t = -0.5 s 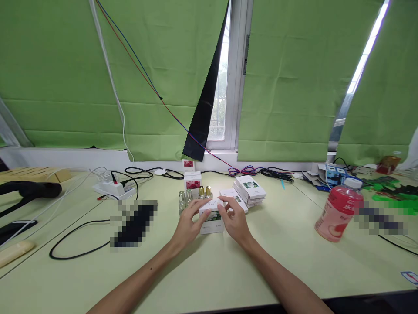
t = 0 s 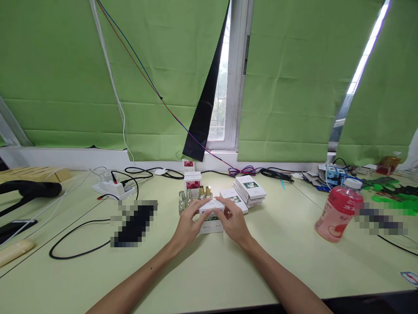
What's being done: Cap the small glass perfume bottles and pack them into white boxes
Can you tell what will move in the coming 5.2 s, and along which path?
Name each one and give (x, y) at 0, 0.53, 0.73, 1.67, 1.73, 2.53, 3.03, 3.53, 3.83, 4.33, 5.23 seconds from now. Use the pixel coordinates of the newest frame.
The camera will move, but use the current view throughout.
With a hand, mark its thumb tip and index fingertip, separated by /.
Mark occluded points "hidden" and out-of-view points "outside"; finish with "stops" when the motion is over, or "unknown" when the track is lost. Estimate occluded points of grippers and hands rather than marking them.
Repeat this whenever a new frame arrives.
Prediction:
white perfume box with green picture: (212, 216) (212, 216) (212, 216) (211, 220) (211, 220) (215, 217) (217, 210) (217, 199) (217, 194) (216, 187) (211, 183)
left hand: (209, 210)/(211, 199) (210, 210)/(212, 201) (210, 210)/(212, 201) (213, 220)/(212, 207) (214, 221)/(213, 207) (218, 227)/(215, 202) (215, 222)/(209, 209) (215, 221)/(208, 209) (213, 221)/(209, 210) (212, 224)/(211, 214) (214, 226)/(213, 215)
right hand: (216, 209)/(214, 199) (216, 208)/(214, 199) (216, 208)/(214, 199) (215, 210)/(214, 199) (214, 212)/(213, 199) (211, 216)/(213, 200) (213, 215)/(212, 199) (215, 206)/(214, 200) (218, 198)/(216, 193) (214, 189)/(214, 183) (207, 183)/(210, 174)

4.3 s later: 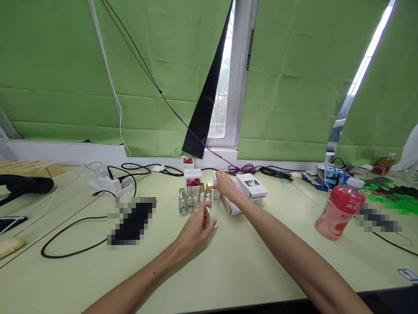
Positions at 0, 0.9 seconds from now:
right hand: (214, 186)/(214, 180) (207, 181)/(210, 171)

